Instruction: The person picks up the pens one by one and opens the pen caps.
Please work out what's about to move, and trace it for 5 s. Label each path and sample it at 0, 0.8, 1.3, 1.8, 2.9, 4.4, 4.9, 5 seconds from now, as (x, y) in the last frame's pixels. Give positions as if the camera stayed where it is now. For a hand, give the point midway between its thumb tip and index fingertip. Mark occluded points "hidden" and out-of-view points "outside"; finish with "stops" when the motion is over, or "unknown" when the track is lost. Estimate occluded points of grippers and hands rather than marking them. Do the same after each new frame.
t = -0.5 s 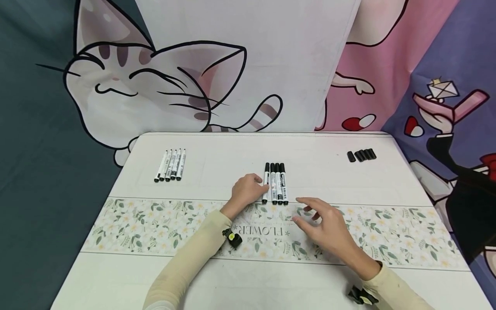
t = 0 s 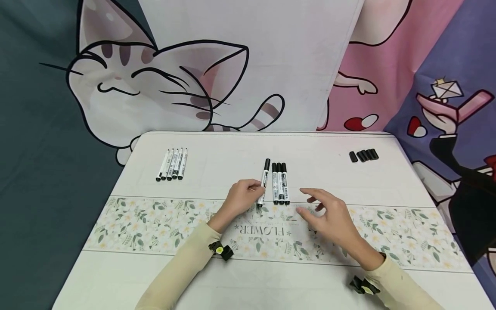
white marker pen: (264, 183) (264, 194) (266, 208) (265, 212) (263, 216) stops
black marker cap: (267, 164) (275, 180) (283, 200) (283, 208) (280, 215) stops
left hand: (262, 186) (260, 199) (263, 210) (263, 214) (269, 221) stops
right hand: (298, 200) (299, 185) (283, 201) (278, 211) (276, 219) stops

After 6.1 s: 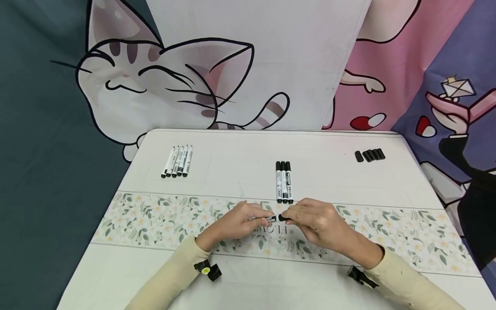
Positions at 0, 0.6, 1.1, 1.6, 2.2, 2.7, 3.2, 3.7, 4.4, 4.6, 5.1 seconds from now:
white marker pen: (267, 219) (263, 213) (257, 210) (242, 205) (216, 189) (191, 171) (171, 162) (159, 160) (158, 160) (159, 161) (162, 162)
black marker cap: (284, 218) (293, 211) (301, 205) (309, 202) (312, 202) (316, 203) (323, 202) (332, 199) (336, 199) stops
left hand: (272, 222) (266, 217) (261, 213) (248, 208) (218, 192) (192, 170) (170, 159) (157, 156) (156, 156) (157, 157) (160, 159)
right hand: (284, 220) (290, 214) (299, 208) (307, 205) (311, 207) (314, 208) (322, 206) (332, 203) (338, 202) stops

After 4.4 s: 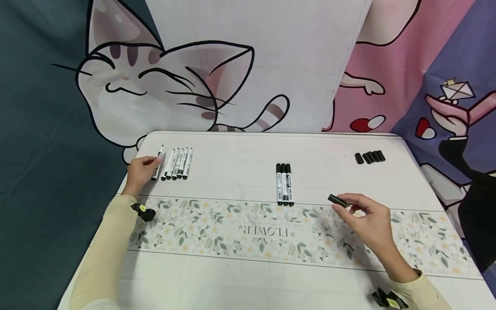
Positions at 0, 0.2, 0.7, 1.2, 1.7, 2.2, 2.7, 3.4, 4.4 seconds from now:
black marker cap: (337, 201) (339, 201) (339, 200) (340, 199) (341, 197) (343, 194) (347, 186) (361, 164) (391, 143)
left hand: (156, 159) (157, 159) (160, 161) (160, 162) (161, 162) (158, 161) (161, 155) (195, 161) (230, 185)
right hand: (339, 204) (339, 204) (339, 202) (340, 201) (341, 200) (343, 196) (348, 188) (362, 166) (392, 143)

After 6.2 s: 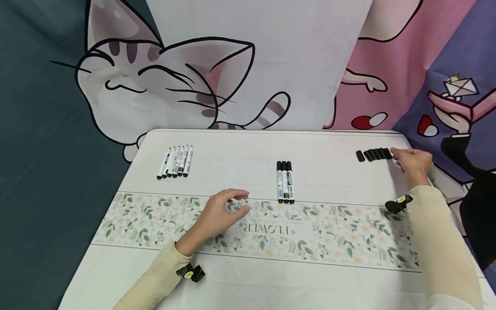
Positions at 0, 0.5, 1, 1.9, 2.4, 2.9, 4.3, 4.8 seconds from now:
left hand: (249, 202) (249, 201) (250, 200) (257, 190) (268, 181) (274, 180) (280, 183) (279, 184)
right hand: (396, 151) (393, 150) (381, 151) (337, 187) (322, 201) (316, 207) (303, 213) (303, 211)

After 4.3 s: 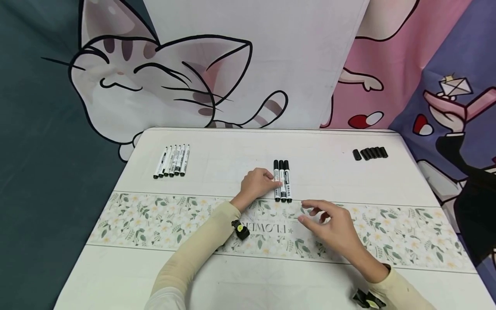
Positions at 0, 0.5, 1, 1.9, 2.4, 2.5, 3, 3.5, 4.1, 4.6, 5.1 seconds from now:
white marker pen: (277, 183) (276, 182) (272, 180) (269, 191) (269, 204) (270, 205) (270, 210) (269, 211) stops
black marker cap: (276, 164) (275, 164) (274, 161) (279, 175) (286, 195) (287, 198) (289, 208) (288, 211) (286, 212) stops
left hand: (277, 182) (277, 183) (272, 181) (267, 194) (268, 207) (269, 208) (271, 212) (273, 215) stops
right hand: (301, 212) (301, 210) (305, 205) (302, 187) (290, 195) (287, 199) (284, 211) (285, 214) (282, 216) stops

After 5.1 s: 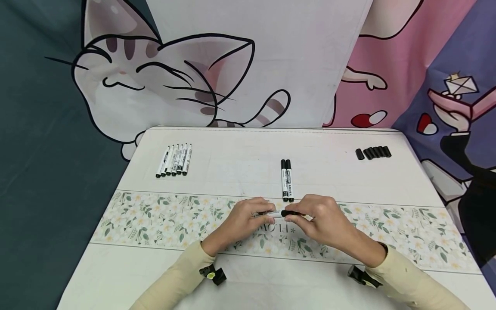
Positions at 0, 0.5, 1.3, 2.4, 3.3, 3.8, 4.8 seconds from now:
white marker pen: (270, 214) (270, 215) (270, 215) (251, 197) (201, 168) (180, 155) (153, 159)
black marker cap: (288, 214) (289, 215) (292, 212) (312, 201) (315, 201) (316, 203) (321, 201)
left hand: (276, 217) (277, 220) (272, 216) (253, 198) (203, 165) (179, 156) (151, 156)
right hand: (283, 216) (284, 217) (291, 215) (311, 205) (314, 205) (314, 207) (318, 204)

